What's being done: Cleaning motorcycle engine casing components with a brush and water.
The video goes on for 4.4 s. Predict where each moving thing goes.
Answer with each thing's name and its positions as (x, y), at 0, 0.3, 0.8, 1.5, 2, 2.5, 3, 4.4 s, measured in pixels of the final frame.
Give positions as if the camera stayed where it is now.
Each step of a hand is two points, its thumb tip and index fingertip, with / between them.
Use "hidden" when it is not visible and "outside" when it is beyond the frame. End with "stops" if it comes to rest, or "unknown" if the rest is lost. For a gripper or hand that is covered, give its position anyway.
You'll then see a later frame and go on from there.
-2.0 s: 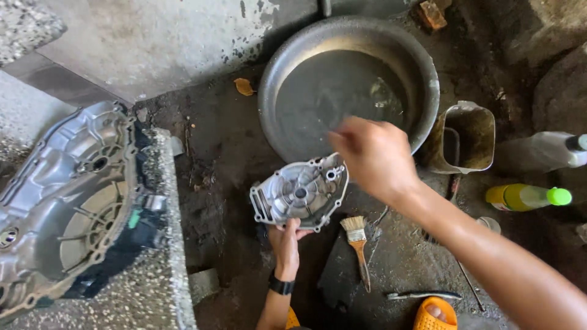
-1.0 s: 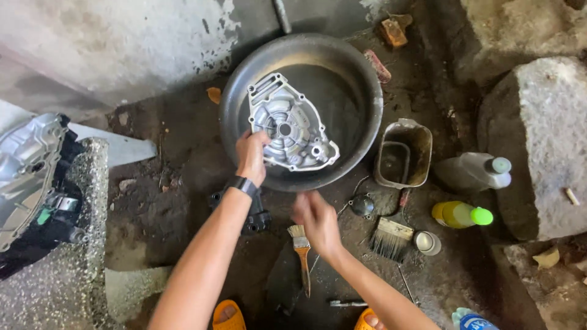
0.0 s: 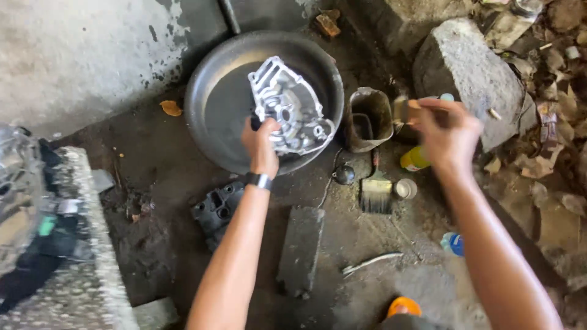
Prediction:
silver engine side cover: (288, 110) (294, 137) (286, 167) (294, 175) (296, 177) (301, 176) (306, 174) (300, 177)
small paintbrush with orange wooden handle: (422, 113) (370, 128) (355, 161) (320, 169) (325, 170) (333, 174) (331, 170) (333, 186)
left hand: (272, 125)/(268, 120) (277, 148)/(272, 135) (275, 185)/(267, 172) (286, 200)/(273, 181) (290, 201)/(280, 182) (294, 200)/(279, 179) stops
right hand: (422, 109)/(422, 103) (364, 132)/(372, 125) (351, 163)/(347, 153) (320, 177)/(317, 172) (327, 180)/(322, 173) (327, 177)/(326, 178) (327, 178)/(327, 178) (332, 188)/(328, 190)

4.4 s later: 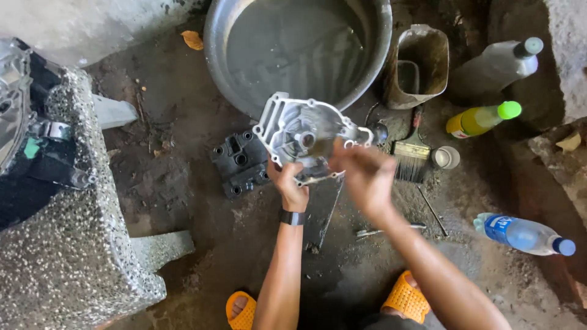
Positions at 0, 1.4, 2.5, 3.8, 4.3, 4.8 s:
silver engine side cover: (308, 138) (320, 139) (324, 145) (322, 140) (324, 141) (314, 143)
small paintbrush with orange wooden handle: (343, 154) (348, 170) (349, 170) (334, 172) (345, 176) (354, 174)
left hand: (296, 165)/(282, 136) (305, 157)/(291, 129) (308, 159)/(297, 136) (306, 159)/(288, 130) (312, 162)/(292, 132) (302, 162)/(284, 133)
right hand: (341, 157)/(336, 158) (358, 188)/(346, 179) (356, 181)/(344, 175) (338, 186)/(330, 177) (347, 187)/(341, 180) (356, 181)/(350, 177)

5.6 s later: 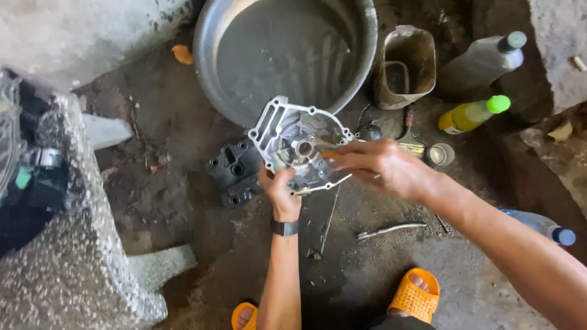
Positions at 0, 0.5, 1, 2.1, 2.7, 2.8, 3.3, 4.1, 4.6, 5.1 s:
silver engine side cover: (302, 147) (293, 141) (306, 141) (291, 145) (301, 142) (300, 140) (299, 143) (324, 156) (298, 144) (296, 145)
small paintbrush with orange wooden handle: (338, 157) (355, 152) (339, 154) (397, 158) (335, 179) (332, 177) (424, 150) (391, 117) (411, 38) (425, 52)
left hand: (286, 169)/(277, 143) (281, 165)/(271, 135) (291, 166)/(282, 140) (271, 168)/(264, 149) (288, 161)/(275, 138) (287, 162)/(274, 139) (285, 164)/(285, 156) (283, 153)/(292, 138) (280, 160)/(284, 139) (279, 162)/(276, 139)
right hand: (353, 172)/(336, 166) (365, 165)/(355, 158) (350, 168)/(338, 163) (388, 167)/(387, 150) (344, 194)/(328, 180) (343, 193)/(327, 177) (419, 139)/(412, 140) (368, 122)/(364, 128) (406, 29)/(406, 39) (424, 53)/(422, 44)

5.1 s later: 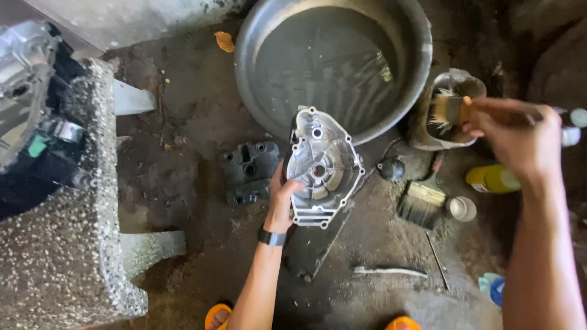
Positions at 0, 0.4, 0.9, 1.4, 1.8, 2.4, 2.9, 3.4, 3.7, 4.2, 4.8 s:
silver engine side cover: (320, 169) (333, 181) (333, 180) (330, 174) (331, 175) (332, 175) (331, 175) (327, 180) (332, 187) stops
small paintbrush with orange wooden handle: (477, 112) (351, 180) (360, 183) (355, 194) (376, 189) (361, 176) (357, 177) (382, 192) (340, 176) (353, 167) (359, 171)
left hand: (299, 183)/(301, 158) (312, 194)/(316, 161) (314, 197)/(315, 163) (310, 195)/(308, 160) (310, 195)/(309, 160) (314, 194)/(312, 163) (313, 196)/(312, 166) (307, 197)/(309, 167) (318, 202)/(321, 172) (323, 200)/(323, 169) (308, 196)/(318, 169)
right hand: (476, 113)/(475, 103) (351, 194)/(340, 181) (359, 199)/(350, 187) (355, 209)/(347, 198) (368, 197)/(364, 187) (358, 187)/(357, 177) (357, 186)/(353, 178) (371, 196)/(370, 186) (338, 177)/(336, 168) (351, 162)/(346, 156) (367, 186)/(361, 163)

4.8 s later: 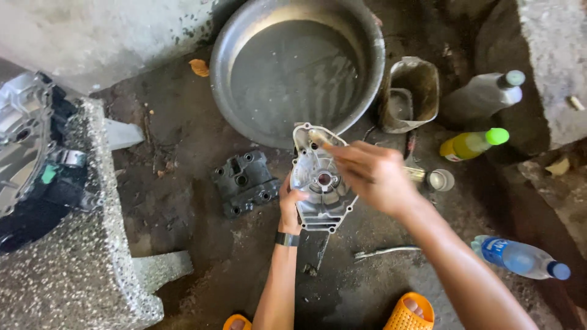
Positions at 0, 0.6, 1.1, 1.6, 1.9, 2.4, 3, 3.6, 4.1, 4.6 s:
silver engine side cover: (324, 178) (331, 172) (319, 165) (316, 160) (318, 160) (326, 163) (325, 161) (322, 162) (320, 161) (315, 159)
small paintbrush with orange wooden handle: (337, 153) (348, 148) (358, 178) (367, 160) (356, 168) (356, 141) (359, 155) (355, 184) (341, 187) (369, 165)
left hand: (300, 192)/(305, 166) (311, 189)/(313, 166) (307, 184)/(297, 154) (312, 180)/(294, 151) (313, 181)/(294, 150) (319, 183)/(303, 153) (317, 184)/(301, 153) (313, 183)/(298, 154) (311, 183)/(296, 156) (305, 182)/(296, 155)
right hand: (346, 165)/(337, 146) (345, 154)/(342, 145) (352, 179)/(349, 175) (360, 169)/(357, 161) (356, 174)/(353, 165) (356, 154)/(349, 145) (356, 158)/(353, 152) (345, 176)/(344, 175) (348, 169)/(346, 170) (365, 163)/(362, 158)

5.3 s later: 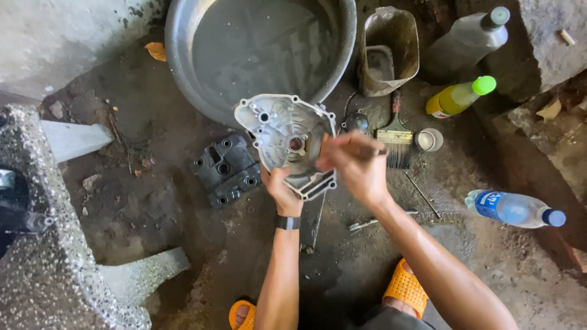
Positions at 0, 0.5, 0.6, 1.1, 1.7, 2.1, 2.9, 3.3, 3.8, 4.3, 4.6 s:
silver engine side cover: (291, 143) (292, 146) (297, 144) (294, 144) (279, 149) (284, 150) (303, 161) (294, 161) (282, 151) (286, 147) (290, 150)
small paintbrush with orange wooden handle: (341, 148) (339, 144) (338, 148) (332, 152) (400, 144) (354, 169) (328, 113) (372, 36) (398, 38) (307, 141) (307, 135)
left hand: (284, 171)/(273, 143) (288, 171)/(274, 143) (289, 172)/(276, 143) (287, 171)/(274, 144) (267, 172)/(270, 167) (269, 175)/(269, 160) (250, 158)/(277, 146) (269, 177)/(274, 159) (258, 174)/(259, 153) (265, 171)/(265, 154) (265, 174)/(265, 156)
right hand: (326, 148)/(324, 152) (329, 144)/(327, 149) (333, 139)/(328, 139) (329, 138)/(328, 140) (396, 139)/(390, 130) (341, 163)/(336, 150) (330, 133)/(317, 117) (366, 31)/(360, 23) (394, 40)/(394, 31) (305, 148)/(297, 139) (305, 151)/(297, 141)

